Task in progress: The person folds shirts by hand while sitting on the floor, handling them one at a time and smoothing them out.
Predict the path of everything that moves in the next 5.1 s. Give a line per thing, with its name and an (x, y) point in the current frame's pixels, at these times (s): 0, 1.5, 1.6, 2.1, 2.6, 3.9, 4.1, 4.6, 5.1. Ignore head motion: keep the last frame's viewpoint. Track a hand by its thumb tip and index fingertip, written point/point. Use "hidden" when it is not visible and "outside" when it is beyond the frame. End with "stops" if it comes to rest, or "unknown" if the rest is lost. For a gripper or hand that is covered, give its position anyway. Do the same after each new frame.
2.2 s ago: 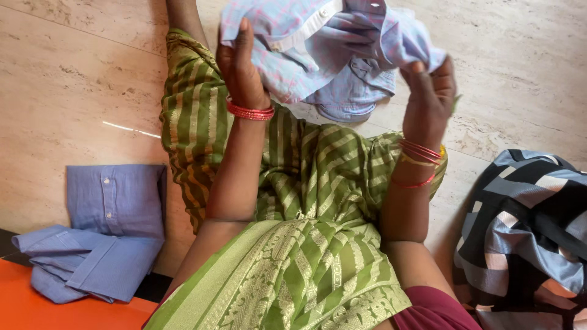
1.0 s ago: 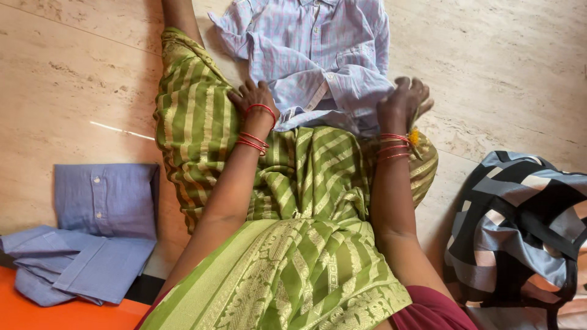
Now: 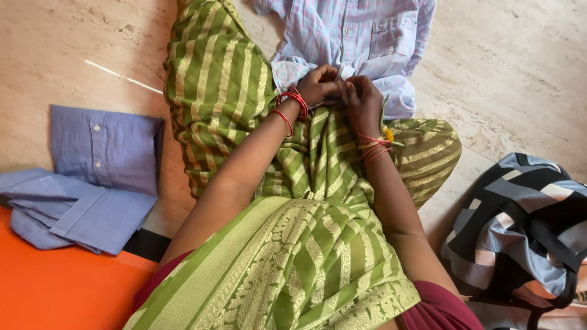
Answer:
left hand: (338, 85)/(337, 80) (338, 83)/(335, 86) (338, 83)/(334, 85) (336, 81)/(335, 85) (336, 82)/(334, 87) (331, 68)/(338, 69) (331, 69)/(335, 72) (333, 73)/(332, 76) (331, 74)/(334, 76)
right hand: (349, 84)/(350, 82) (343, 81)/(343, 83) (344, 80)/(342, 84) (341, 83)/(340, 83) (338, 87)/(340, 80) (343, 75)/(340, 77) (335, 79)/(336, 79) (339, 74)/(343, 74) (339, 74)/(340, 77)

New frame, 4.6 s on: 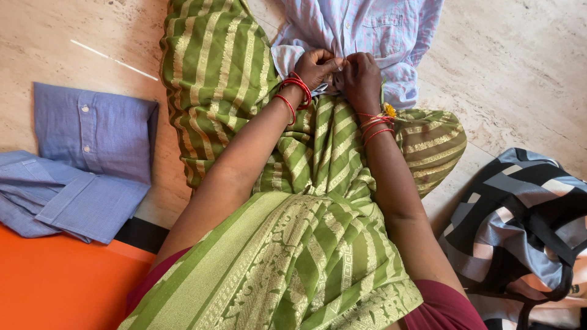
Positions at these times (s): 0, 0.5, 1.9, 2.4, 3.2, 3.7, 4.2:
left hand: (339, 60)/(338, 64) (337, 62)/(339, 64) (354, 69)/(353, 59) (341, 58)/(344, 56) (339, 63)/(338, 64) (340, 63)/(338, 67) (342, 81)/(335, 84)
right hand: (346, 62)/(350, 62) (345, 62)/(345, 66) (361, 57)/(361, 51) (347, 57)/(345, 58) (350, 58)/(348, 62) (352, 61)/(356, 57) (353, 59)/(357, 53)

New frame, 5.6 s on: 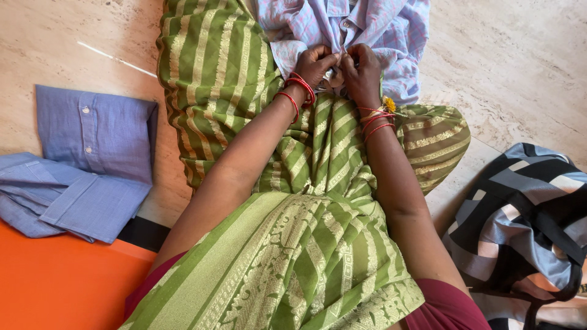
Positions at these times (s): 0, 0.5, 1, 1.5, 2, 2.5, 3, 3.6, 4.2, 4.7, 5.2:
left hand: (337, 55)/(338, 60) (338, 55)/(338, 58) (339, 64)/(339, 64) (331, 59)/(329, 44) (332, 70)/(333, 53) (326, 64)/(328, 64) (331, 61)/(334, 62) stops
right hand: (346, 54)/(350, 55) (343, 56)/(347, 57) (362, 47)/(367, 37) (351, 47)/(355, 45) (349, 64)/(352, 58) (344, 65)/(337, 47) (346, 59)/(344, 54) (340, 65)/(341, 58) stops

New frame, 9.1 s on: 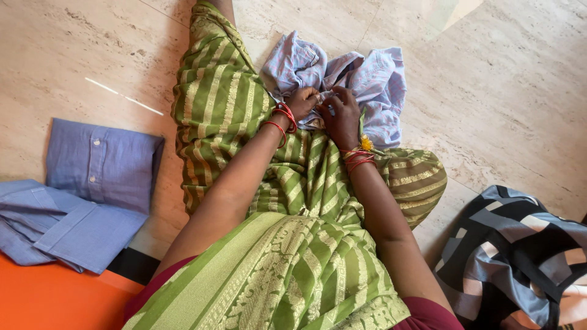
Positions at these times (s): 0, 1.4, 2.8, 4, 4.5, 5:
light blue shirt with pink stripes: (341, 82) (337, 91) (381, 69) (369, 81) (363, 76) (357, 75)
left hand: (320, 97)/(320, 100) (303, 86)/(294, 76) (342, 76)/(339, 87) (328, 84)/(329, 81) (345, 79)/(347, 72) (336, 91)/(335, 86)
right hand: (321, 106)/(327, 103) (366, 97)/(374, 88) (414, 116)/(406, 107) (391, 122)/(387, 116) (355, 96)/(355, 79) (353, 91)/(358, 80)

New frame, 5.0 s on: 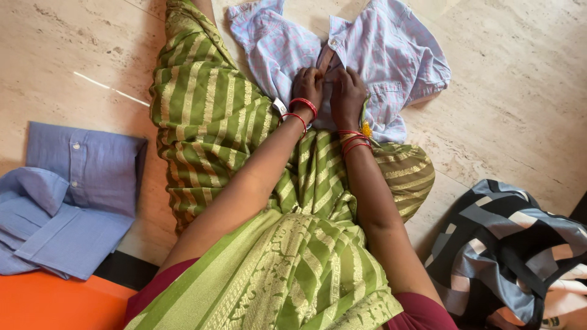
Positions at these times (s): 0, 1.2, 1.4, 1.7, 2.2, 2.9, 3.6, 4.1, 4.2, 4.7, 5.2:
light blue shirt with pink stripes: (341, 62) (335, 76) (338, 75) (337, 79) (336, 86) (339, 85) (341, 85) (339, 85) (340, 87) (336, 84) (333, 85)
left hand: (320, 79)/(319, 75) (322, 98)/(326, 94) (323, 100)/(325, 94) (320, 100)/(319, 93) (318, 100)/(318, 97) (321, 99)/(317, 89) (320, 97)/(313, 89) (325, 70)/(324, 67) (327, 78)/(327, 74) (319, 82)/(324, 76) (321, 88)/(325, 82)
right hand: (337, 80)/(341, 68) (327, 102)/(328, 103) (329, 103)/(331, 103) (328, 107)/(325, 102) (324, 104)/(326, 101) (325, 106)/(329, 103) (330, 100)/(329, 98) (345, 104)/(349, 91) (352, 96)/(356, 86) (336, 90)/(340, 83) (341, 88)/(341, 88)

